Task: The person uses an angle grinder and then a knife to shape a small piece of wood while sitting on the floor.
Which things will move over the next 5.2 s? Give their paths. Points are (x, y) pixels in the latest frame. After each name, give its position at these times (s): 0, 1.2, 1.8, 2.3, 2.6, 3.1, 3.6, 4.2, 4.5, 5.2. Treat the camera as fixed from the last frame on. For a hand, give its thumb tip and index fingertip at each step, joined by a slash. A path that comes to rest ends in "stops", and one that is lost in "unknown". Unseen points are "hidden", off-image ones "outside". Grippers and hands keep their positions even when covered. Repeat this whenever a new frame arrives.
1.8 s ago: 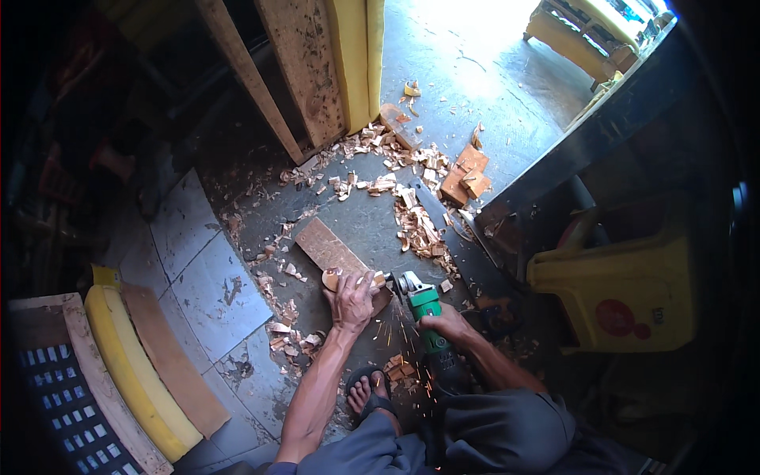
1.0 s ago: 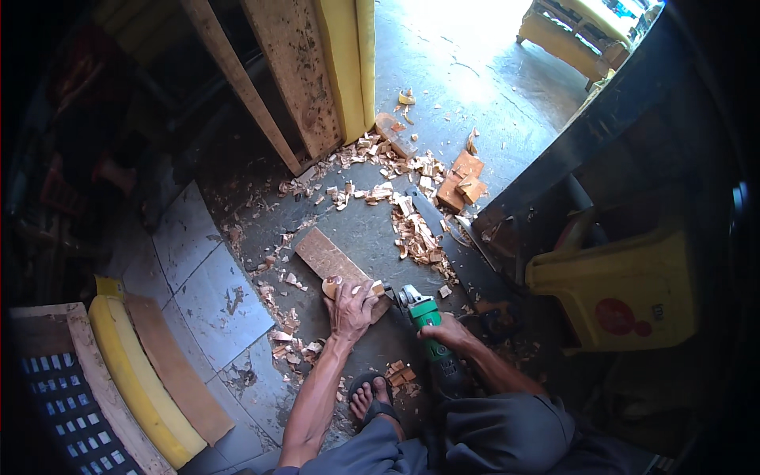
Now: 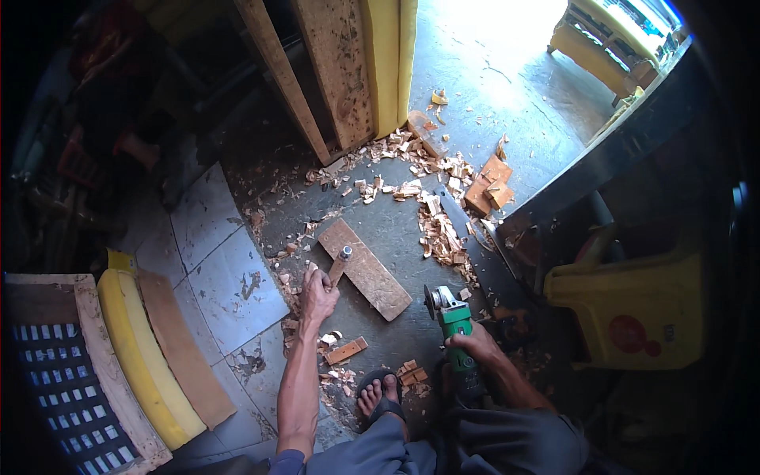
green angle grinder: (457, 331) (448, 334) (447, 328) (449, 337) (449, 327) (440, 313) (439, 308) (437, 307) (441, 307) (476, 330)
curved wooden handle with metal ferrule: (336, 271) (383, 300) (380, 300) (383, 298) (380, 306) (375, 310) (377, 309) (374, 309) (374, 309) (383, 314)
left hand: (335, 290)/(328, 280) (381, 311)/(387, 288) (379, 311)/(388, 287) (383, 313)/(384, 290) (379, 319)/(377, 296) (376, 319)/(375, 296) (375, 319)/(374, 296) (373, 319)/(372, 299) (373, 319)/(369, 298) (369, 311)/(384, 310)
right hand: (452, 341)/(453, 332) (439, 344)/(443, 334) (438, 339)/(440, 332) (440, 348)/(445, 337) (442, 338)/(455, 322) (435, 334)/(453, 313) (435, 331)/(454, 307) (433, 329)/(452, 306) (437, 330)/(454, 309) (468, 342)/(473, 320)

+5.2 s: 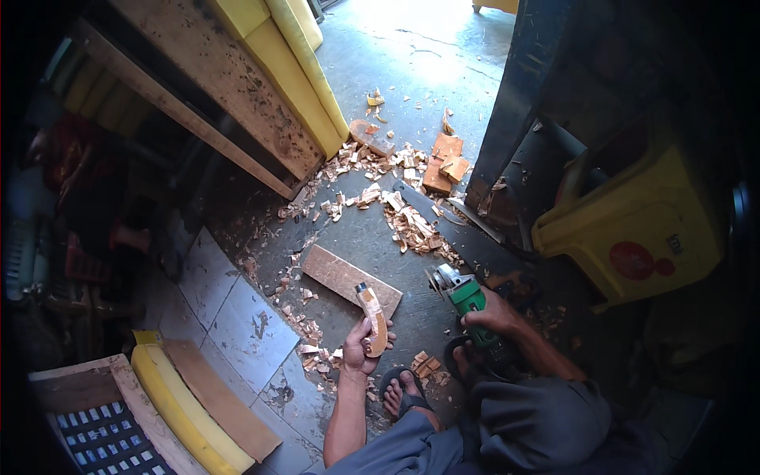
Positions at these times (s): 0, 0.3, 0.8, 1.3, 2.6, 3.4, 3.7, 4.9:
green angle grinder: (470, 306) (479, 312) (507, 301) (500, 295) (510, 306) (536, 314) (564, 323) hidden
curved wooden handle with metal ferrule: (375, 318) (362, 305) (368, 305) (368, 305) (368, 305) (368, 305) (371, 296) (381, 336)
left hand: (363, 319)/(378, 313) (360, 305)/(363, 302) (499, 372)/(492, 332) (486, 371)/(492, 331) (480, 375)/(490, 335) (491, 345)/(483, 312) (376, 294)/(355, 285) (378, 313)/(376, 327)
right hand: (464, 321)/(466, 298) (474, 329)/(474, 306) (502, 306)/(493, 291) (495, 305)/(487, 295) (511, 313)/(498, 306) (522, 333)/(532, 301) (551, 325)/(552, 309) unknown

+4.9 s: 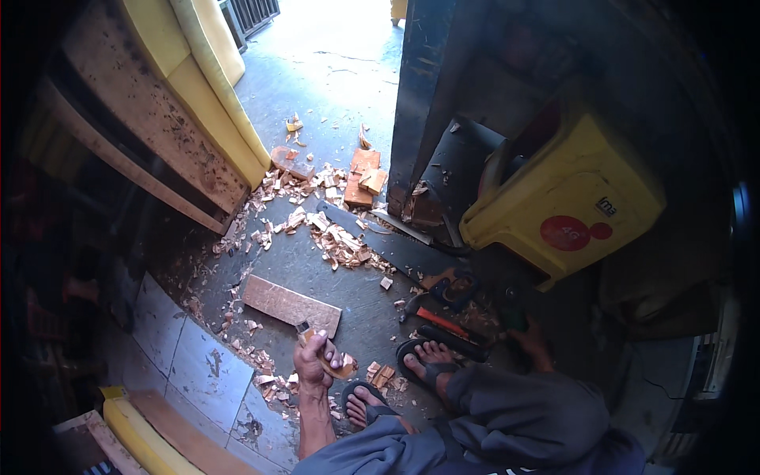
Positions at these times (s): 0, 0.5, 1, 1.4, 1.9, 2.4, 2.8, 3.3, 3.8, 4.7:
curved wooden handle with metal ferrule: (324, 353) (319, 347) (318, 340) (364, 331) (374, 325) (387, 333) (338, 321) (321, 328) (311, 342) (304, 346)
long knife with dark handle: (408, 230) (408, 230) (408, 230) (408, 230) (408, 230) (408, 230) (408, 230) (408, 230) (417, 232) (354, 279)
left hand: (319, 332)/(320, 345) (310, 320)/(328, 330) (297, 320)/(316, 314) (353, 327)/(362, 320) (300, 347)/(315, 342) (378, 347)/(376, 334) (350, 341)/(341, 334) (325, 345)/(325, 337) (291, 349)/(304, 341) (287, 359)/(302, 350)

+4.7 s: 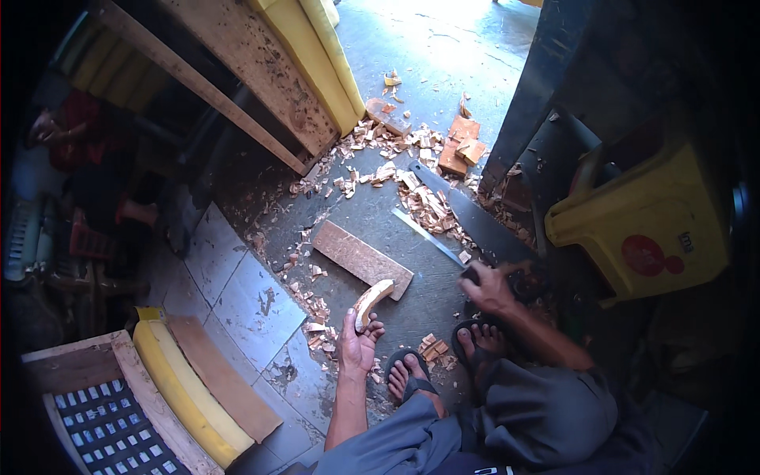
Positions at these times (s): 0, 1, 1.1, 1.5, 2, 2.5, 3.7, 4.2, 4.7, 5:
curved wooden handle with metal ferrule: (369, 302) (394, 292) (396, 294) (375, 284) (380, 287) (383, 285) (380, 287) (380, 292) (385, 288) (388, 288)
long knife with dark handle: (437, 245) (396, 243) (393, 241) (383, 259) (362, 285) (363, 282) (372, 273) (376, 277) (367, 279) (365, 292)
left hand: (347, 311)/(364, 305) (401, 317)/(393, 303) (384, 306)/(379, 292) (377, 288)/(364, 283) (384, 290)/(371, 290) (386, 290)/(372, 289) (387, 293)/(371, 288) (388, 297)/(373, 289) stops
right hand: (463, 279)/(471, 275) (406, 306)/(413, 288) (407, 307)/(408, 290) (405, 286)/(418, 278) (401, 302)/(411, 292) (403, 297)/(413, 287) (410, 297)/(418, 288) stops

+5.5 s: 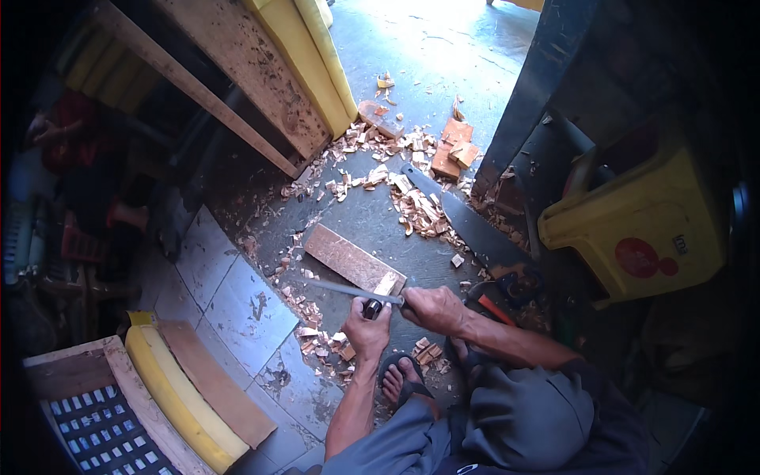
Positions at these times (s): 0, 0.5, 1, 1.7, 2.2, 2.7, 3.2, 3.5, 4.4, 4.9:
long knife with dark handle: (362, 293) (363, 284) (372, 278) (375, 279) (380, 276) (379, 275) (371, 275) (371, 284) (382, 278) (371, 280)
right hand: (403, 308)/(412, 296) (407, 302)/(416, 291) (410, 304)/(420, 293) stops

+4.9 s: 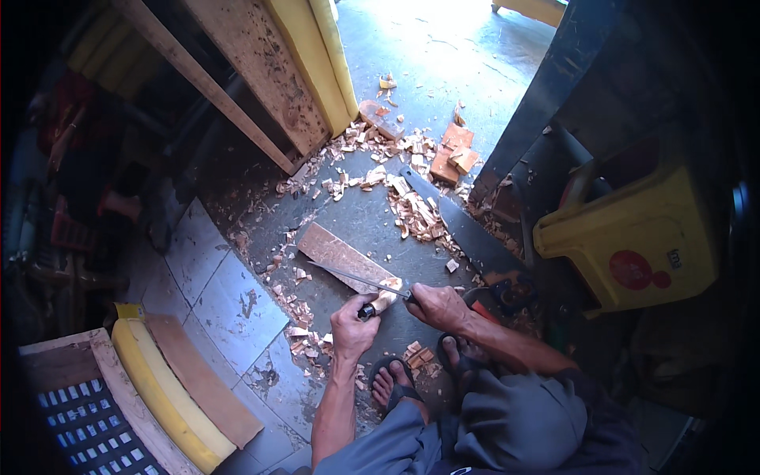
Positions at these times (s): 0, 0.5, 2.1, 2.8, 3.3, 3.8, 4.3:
curved wooden handle with metal ferrule: (381, 299) (379, 300) (381, 304) (373, 302) (372, 302) (364, 299) (363, 298)
long knife with dark handle: (367, 281) (368, 289) (374, 291) (377, 280) (387, 273) (366, 281) (364, 275)
left hand: (374, 312)/(373, 293) (371, 311)/(369, 293) (373, 318)/(368, 301) (364, 314)/(358, 299) (363, 316)/(356, 300) (366, 312)/(355, 308) (372, 307)/(357, 312)
right hand: (409, 303)/(419, 293) (409, 301)/(419, 292) (416, 301)/(424, 294) (413, 300)/(422, 293) (417, 302)/(426, 293) (401, 309)/(410, 300) (395, 309)/(404, 300)

